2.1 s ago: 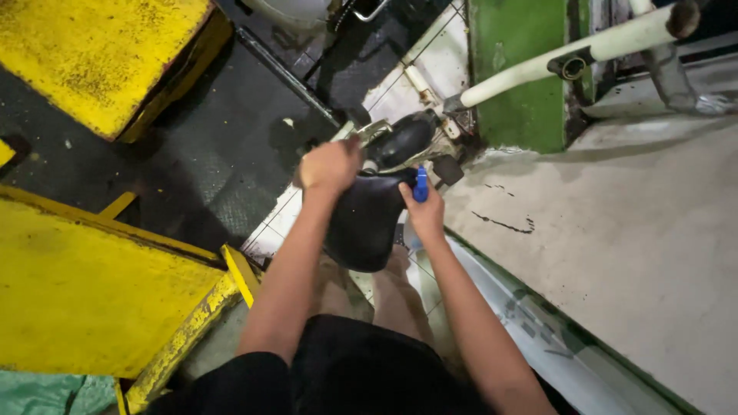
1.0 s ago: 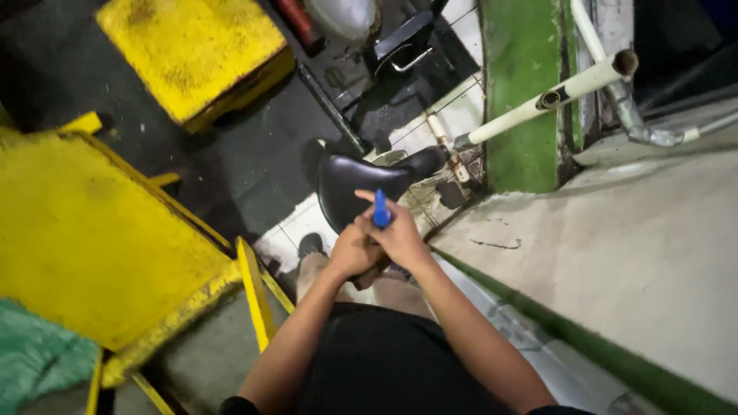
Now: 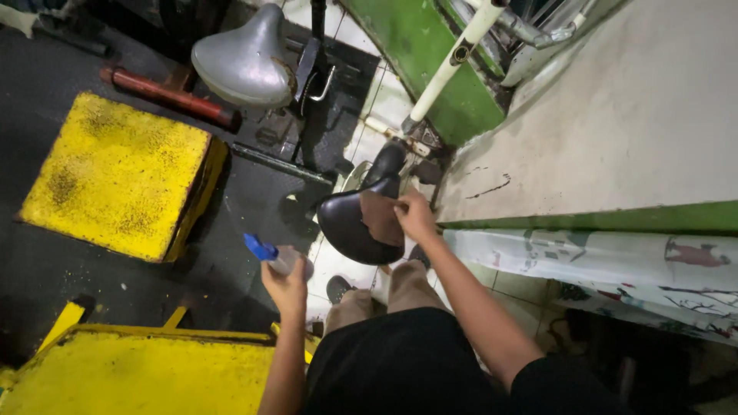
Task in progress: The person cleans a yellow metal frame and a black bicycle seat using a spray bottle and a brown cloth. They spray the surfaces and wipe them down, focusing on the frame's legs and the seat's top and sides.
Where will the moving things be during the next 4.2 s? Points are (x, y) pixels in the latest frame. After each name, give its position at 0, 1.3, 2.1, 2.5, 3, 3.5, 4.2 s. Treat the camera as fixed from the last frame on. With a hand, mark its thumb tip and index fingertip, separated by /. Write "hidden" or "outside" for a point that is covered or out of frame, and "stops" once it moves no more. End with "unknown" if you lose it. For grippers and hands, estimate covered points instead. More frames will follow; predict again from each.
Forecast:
spray bottle with blue nozzle: (277, 257) (303, 217) (304, 204) (306, 207) (292, 209) (283, 216) (279, 219)
brown cloth: (381, 217) (371, 222) (358, 171) (369, 168) (389, 196) (365, 219) (321, 212)
left hand: (301, 258)/(285, 249) (311, 203)/(290, 214) (311, 189)/(289, 208) (317, 196)/(293, 212) (303, 202)/(280, 208) (295, 208)/(267, 215) (290, 208)/(264, 214)
right hand: (393, 210)/(398, 203) (357, 222)/(375, 195) (332, 191)/(340, 192) (375, 161)/(377, 159) (398, 201)/(398, 202) (354, 217)/(382, 209) (319, 220)/(323, 212)

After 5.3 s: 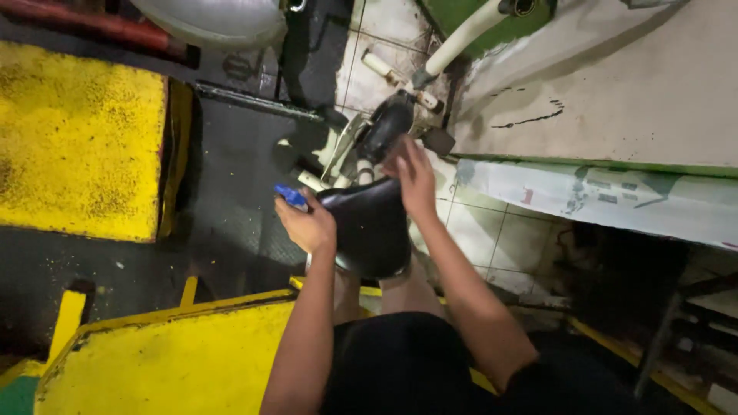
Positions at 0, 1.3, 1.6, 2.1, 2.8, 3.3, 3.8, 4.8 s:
spray bottle with blue nozzle: (296, 202) (238, 301) (271, 240) (313, 217) (292, 219) (318, 253) (315, 259) (306, 255)
brown cloth: (398, 159) (371, 117) (367, 224) (405, 201) (345, 165) (331, 197) (317, 195) (373, 241)
left hand: (306, 188)/(279, 193) (229, 290)/(224, 294) (279, 225)/(280, 226) (313, 197)/(305, 211) (287, 204)/(277, 219) (308, 245)/(304, 254) (307, 247)/(305, 256) (299, 244)/(298, 251)
right hand: (401, 160)/(407, 138) (379, 110)/(386, 110) (376, 248)/(374, 214) (401, 212)/(401, 184) (346, 183)/(334, 168) (329, 200)/(320, 171) (323, 196)/(317, 181) (399, 254)/(385, 244)

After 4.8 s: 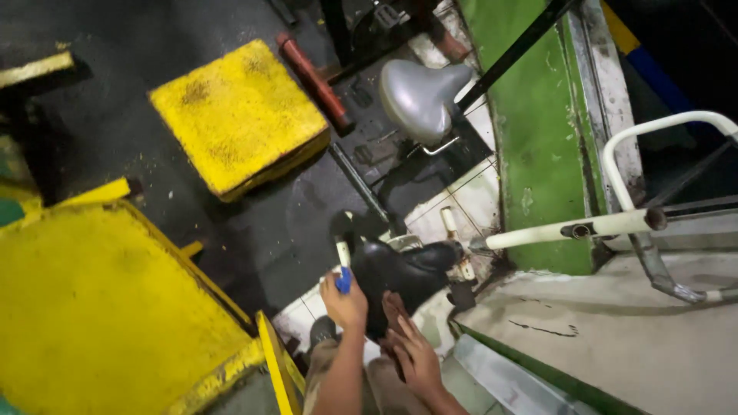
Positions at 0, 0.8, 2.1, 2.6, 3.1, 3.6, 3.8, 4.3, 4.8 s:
spray bottle with blue nozzle: (343, 282) (371, 359) (469, 273) (444, 279) (441, 276) (441, 279) (438, 281) (429, 286) (431, 283)
brown cloth: (393, 317) (394, 303) (362, 279) (352, 318) (346, 310) (339, 280) (368, 321) (333, 276) (363, 324)
left hand: (348, 271)/(340, 275) (376, 339)/(364, 341) (392, 281)/(372, 289) (394, 294)/(368, 285) (375, 280)/(351, 268) (372, 275)/(362, 266) (410, 339)/(401, 316) (369, 246)/(363, 245) (409, 325)/(374, 314)
right hand: (396, 346)/(392, 330) (389, 381)/(368, 333) (450, 270)/(456, 265) (431, 292)/(436, 263) (425, 287)/(431, 263) (423, 290)/(432, 261) (421, 292)/(431, 261) (411, 299)/(423, 270) (416, 295)/(426, 267)

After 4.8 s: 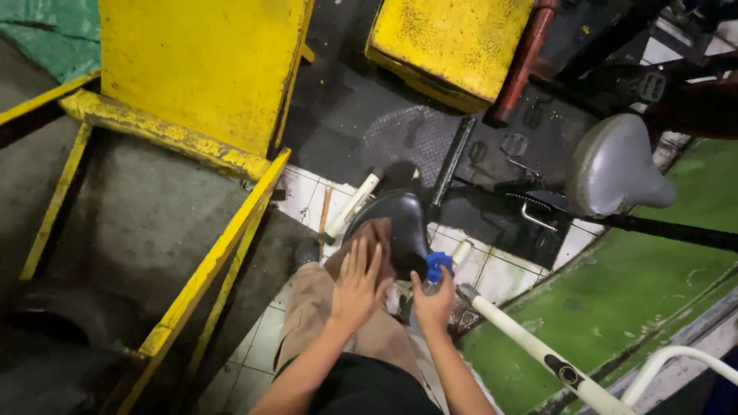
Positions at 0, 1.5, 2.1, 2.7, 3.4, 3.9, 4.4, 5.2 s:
spray bottle with blue nozzle: (434, 281) (443, 270) (441, 279) (438, 283) (442, 282) (447, 294) (427, 322) (387, 238)
brown cloth: (363, 244) (432, 188) (387, 270) (411, 206) (413, 187) (413, 199) (368, 279) (400, 291)
left hand: (390, 286)/(379, 248) (444, 199)/(429, 191) (383, 292)/(386, 267) (441, 231)/(447, 209) (454, 204)/(438, 198) (435, 235)/(436, 214) (355, 297)/(377, 275) (414, 261)/(400, 245)
right hand: (414, 274)/(443, 267) (424, 264)/(447, 259) (422, 273)/(447, 268) (422, 277)/(448, 269) (425, 277)/(453, 266) (431, 283)/(459, 271) (430, 301)/(436, 305) (382, 297)/(404, 274)

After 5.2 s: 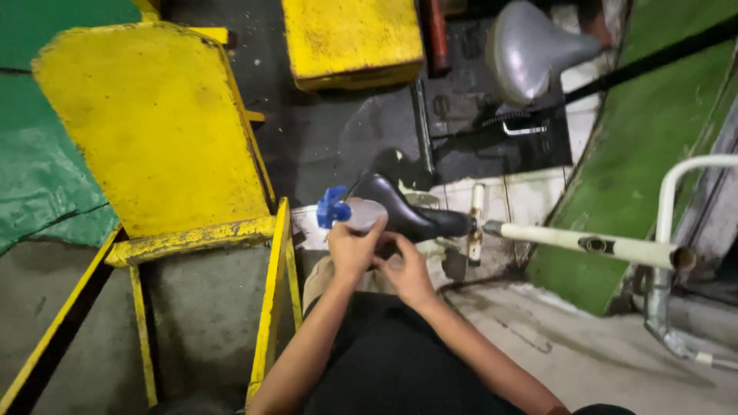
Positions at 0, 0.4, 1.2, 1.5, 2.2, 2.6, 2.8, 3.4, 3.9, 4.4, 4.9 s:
spray bottle with blue nozzle: (354, 213) (301, 185) (318, 168) (320, 168) (321, 167) (323, 169) (326, 168) (327, 166) (328, 167) (326, 167) (323, 170)
brown cloth: (385, 248) (380, 216) (364, 214) (375, 178) (382, 252) (404, 248) (434, 234) (389, 188) (398, 255) (352, 229) (382, 203)
left hand: (381, 218)/(369, 214) (332, 193)/(321, 188) (339, 171)/(311, 165) (340, 169)/(305, 164) (343, 167)/(311, 161) (344, 171)/(310, 164) (345, 169)/(314, 163) (346, 170)/(320, 159) (346, 171)/(312, 161) stops
right hand: (375, 259)/(385, 234) (395, 231)/(403, 236) (340, 212)/(360, 188) (363, 185)/(380, 167) (371, 249)/(395, 258) (400, 239)/(419, 245) (418, 221)/(431, 220) (369, 183)/(377, 181) (397, 253)/(395, 255) (327, 235)/(348, 217) (358, 192)/(368, 185)

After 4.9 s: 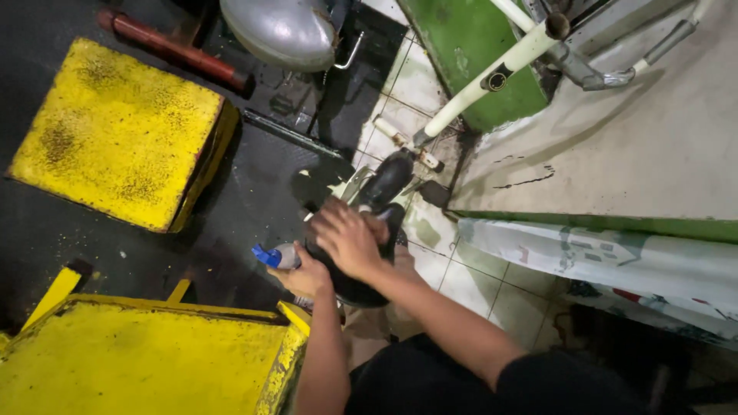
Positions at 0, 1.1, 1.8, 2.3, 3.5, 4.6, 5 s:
spray bottle with blue nozzle: (280, 257) (273, 265) (238, 329) (236, 329) (251, 334) stops
brown cloth: (346, 219) (403, 277) (353, 247) (360, 232) (338, 270) (350, 253) (346, 260)
left hand: (297, 240)/(266, 264) (290, 253)/(259, 266) (260, 313)/(231, 315) (260, 314)/(228, 315) (272, 318)/(239, 323) (273, 325)/(242, 328) (278, 320)/(245, 322)
right hand: (322, 238)/(320, 223) (403, 294)/(410, 286) (361, 254)/(380, 217) (367, 229)/(377, 221) (353, 246)/(328, 223) (381, 220)/(386, 211) (347, 214)/(355, 202)

